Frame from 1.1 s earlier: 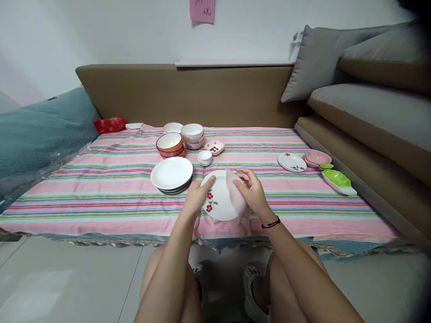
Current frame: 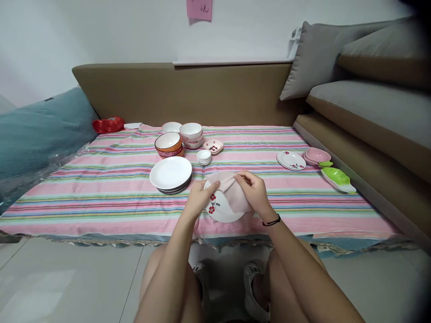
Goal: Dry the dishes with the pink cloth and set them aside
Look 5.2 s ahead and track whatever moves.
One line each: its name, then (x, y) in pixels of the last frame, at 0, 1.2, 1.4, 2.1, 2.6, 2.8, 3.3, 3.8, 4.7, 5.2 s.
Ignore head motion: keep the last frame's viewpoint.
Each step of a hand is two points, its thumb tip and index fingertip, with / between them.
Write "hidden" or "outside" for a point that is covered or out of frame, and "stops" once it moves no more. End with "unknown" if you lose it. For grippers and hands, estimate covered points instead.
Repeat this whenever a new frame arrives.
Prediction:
white plate with red flowers: (225, 196) (223, 191) (225, 195) (217, 181) (221, 185) (221, 188) (207, 188) (213, 188) (212, 187) (224, 188)
pale pink cloth: (238, 195) (225, 188) (228, 196) (231, 191) (231, 195) (230, 197) (221, 186) (226, 186) (224, 182) (241, 187)
left hand: (221, 183)/(214, 193) (206, 169)/(213, 187) (215, 171)/(217, 192) (195, 166)/(216, 166) (203, 170)/(228, 169) (208, 171)/(230, 170) (191, 172)/(215, 170) (210, 175)/(222, 170) (205, 176)/(219, 172) (214, 175)/(228, 171)
right hand: (236, 176)/(234, 176) (222, 188)/(210, 177) (226, 181)/(217, 175) (235, 175)/(236, 159) (235, 177)/(230, 161) (229, 180)/(225, 163) (213, 201)/(203, 189) (213, 196)/(207, 175) (212, 202)/(201, 192) (228, 182)/(228, 164)

